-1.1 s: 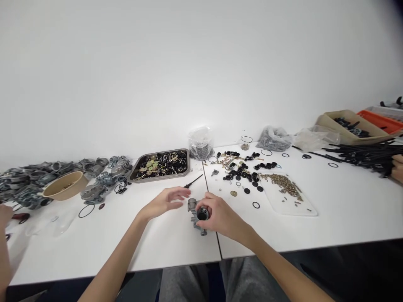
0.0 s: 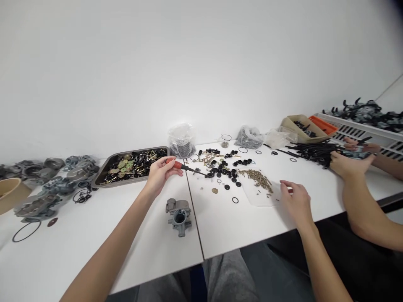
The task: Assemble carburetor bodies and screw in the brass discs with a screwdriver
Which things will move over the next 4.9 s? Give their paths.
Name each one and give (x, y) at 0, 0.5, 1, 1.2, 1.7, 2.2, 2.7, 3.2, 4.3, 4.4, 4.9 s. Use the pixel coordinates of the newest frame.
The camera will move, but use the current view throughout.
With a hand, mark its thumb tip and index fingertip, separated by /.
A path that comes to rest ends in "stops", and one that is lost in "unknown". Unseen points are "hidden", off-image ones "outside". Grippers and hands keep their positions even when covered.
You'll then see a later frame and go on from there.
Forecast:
red-handled screwdriver: (186, 168) (238, 181) (238, 180) (239, 178) (180, 165) (149, 184) (152, 186) (154, 187) (153, 189) (152, 188) (156, 188)
left hand: (177, 161)/(177, 159) (234, 174)/(232, 172) (240, 175)/(234, 173) (236, 171)/(233, 169) (171, 160)/(168, 157) (136, 183)/(139, 181) (142, 186)/(144, 183) (147, 189)/(146, 184) (149, 193)/(150, 189) (147, 190)/(149, 187) (178, 177)/(178, 172)
right hand: (282, 184)/(278, 183) (275, 189)/(271, 186) (273, 190)/(271, 186) (273, 190)/(272, 186) (275, 189)/(273, 186) (212, 168)/(210, 169) (174, 155)/(173, 158) (209, 155)/(208, 157) (201, 158)/(201, 158) (200, 158)/(199, 158) (179, 178)/(178, 178)

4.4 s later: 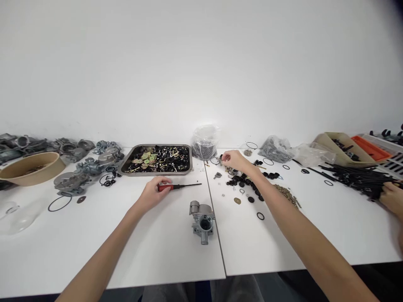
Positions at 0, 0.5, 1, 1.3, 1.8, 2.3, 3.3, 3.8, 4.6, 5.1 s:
brass shaft with black lever: hidden hidden hidden hidden (243, 162) (232, 164) (230, 175) (189, 196) (182, 219) (181, 220)
left hand: (169, 187)/(170, 184) (204, 180)/(202, 174) (204, 181)/(202, 178) (199, 171)/(197, 169) (210, 168)/(209, 168) (235, 164)/(231, 163) (232, 172)/(231, 172) (194, 200)/(193, 193) (182, 213)/(174, 229) (181, 214)/(173, 233)
right hand: (224, 163)/(222, 163) (203, 181)/(202, 180) (209, 186)/(210, 177) (221, 175)/(223, 169) (243, 163)/(247, 160) (232, 168)/(233, 161) (231, 176)/(228, 174) (211, 194)/(199, 187) (202, 245)/(207, 202) (201, 244)/(208, 201)

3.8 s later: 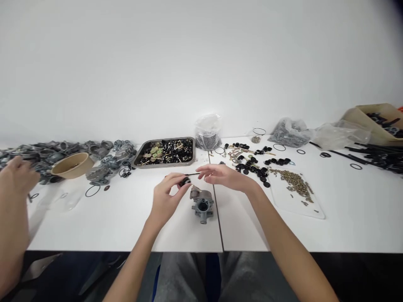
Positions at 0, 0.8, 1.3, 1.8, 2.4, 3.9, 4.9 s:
brass shaft with black lever: (185, 181) (184, 201) (183, 202) (187, 204) (191, 207) (189, 211) (189, 211)
left hand: (189, 184)/(189, 179) (183, 197)/(177, 210) (183, 198)/(176, 213) (198, 203)/(198, 210) (189, 210)/(190, 205) (184, 211)/(184, 211) (185, 215)/(186, 215)
right hand: (204, 179)/(196, 173) (200, 223)/(206, 187) (200, 223)/(206, 187) (200, 220)/(204, 188) (199, 224)/(204, 188) (198, 229)/(201, 190) (197, 229)/(202, 191)

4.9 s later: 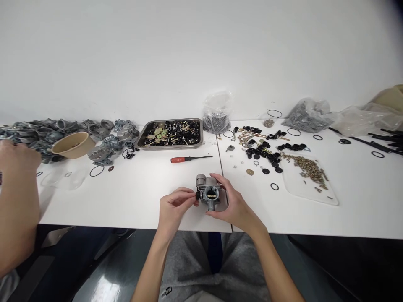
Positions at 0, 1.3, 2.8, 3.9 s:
red-handled screwdriver: (190, 159) (187, 142) (189, 145) (184, 144)
small brass screw: hidden (221, 151) (213, 160) (213, 161)
left hand: (196, 198)/(196, 198) (184, 140)/(181, 141) (186, 141)/(183, 141) (182, 136)/(179, 139)
right hand: (208, 212)/(212, 175) (223, 147)/(221, 154) (211, 161)/(213, 163) (208, 165)/(208, 160)

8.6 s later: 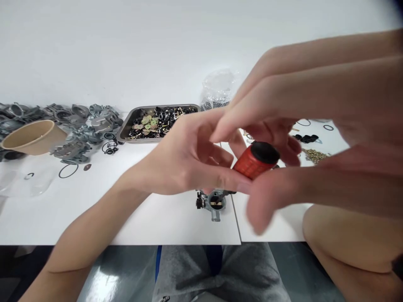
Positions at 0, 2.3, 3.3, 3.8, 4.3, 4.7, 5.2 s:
red-handled screwdriver: (252, 164) (241, 158) (244, 193) (235, 156) (238, 170) (243, 157) (236, 157)
gray metal carburetor body: (214, 204) (214, 204) (202, 181) (215, 200) stops
left hand: (252, 193)/(258, 151) (276, 192)/(271, 166) (266, 240)/(276, 204) (285, 193)/(249, 150) (255, 197)/(263, 169) (285, 194)/(246, 154) (262, 187)/(258, 162)

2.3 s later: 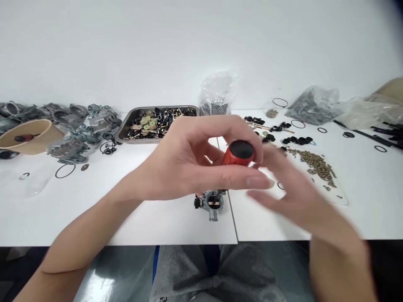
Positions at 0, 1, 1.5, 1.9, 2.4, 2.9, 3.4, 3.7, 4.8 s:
red-handled screwdriver: (237, 159) (239, 192) (231, 156) (234, 170) (238, 157) (232, 157) (235, 156) (217, 165) (191, 152)
gray metal carburetor body: (212, 203) (200, 181) (213, 200) (213, 204) (214, 201) (213, 201) (213, 201) (212, 199) (375, 133)
left hand: (268, 190)/(264, 165) (259, 235)/(268, 201) (276, 190)/(244, 151) (249, 195)/(257, 168) (277, 192)/(242, 155) (256, 185)/(252, 162) (273, 196)/(247, 165) (221, 144)/(224, 130) (186, 152)/(182, 148)
right hand: (243, 191)/(242, 150) (204, 216)/(208, 176) (205, 215)/(209, 176) (205, 215)/(211, 176) (205, 216)/(211, 177) (206, 215)/(210, 175) (205, 217)/(210, 177) (207, 215)/(215, 175) (360, 129)/(375, 122)

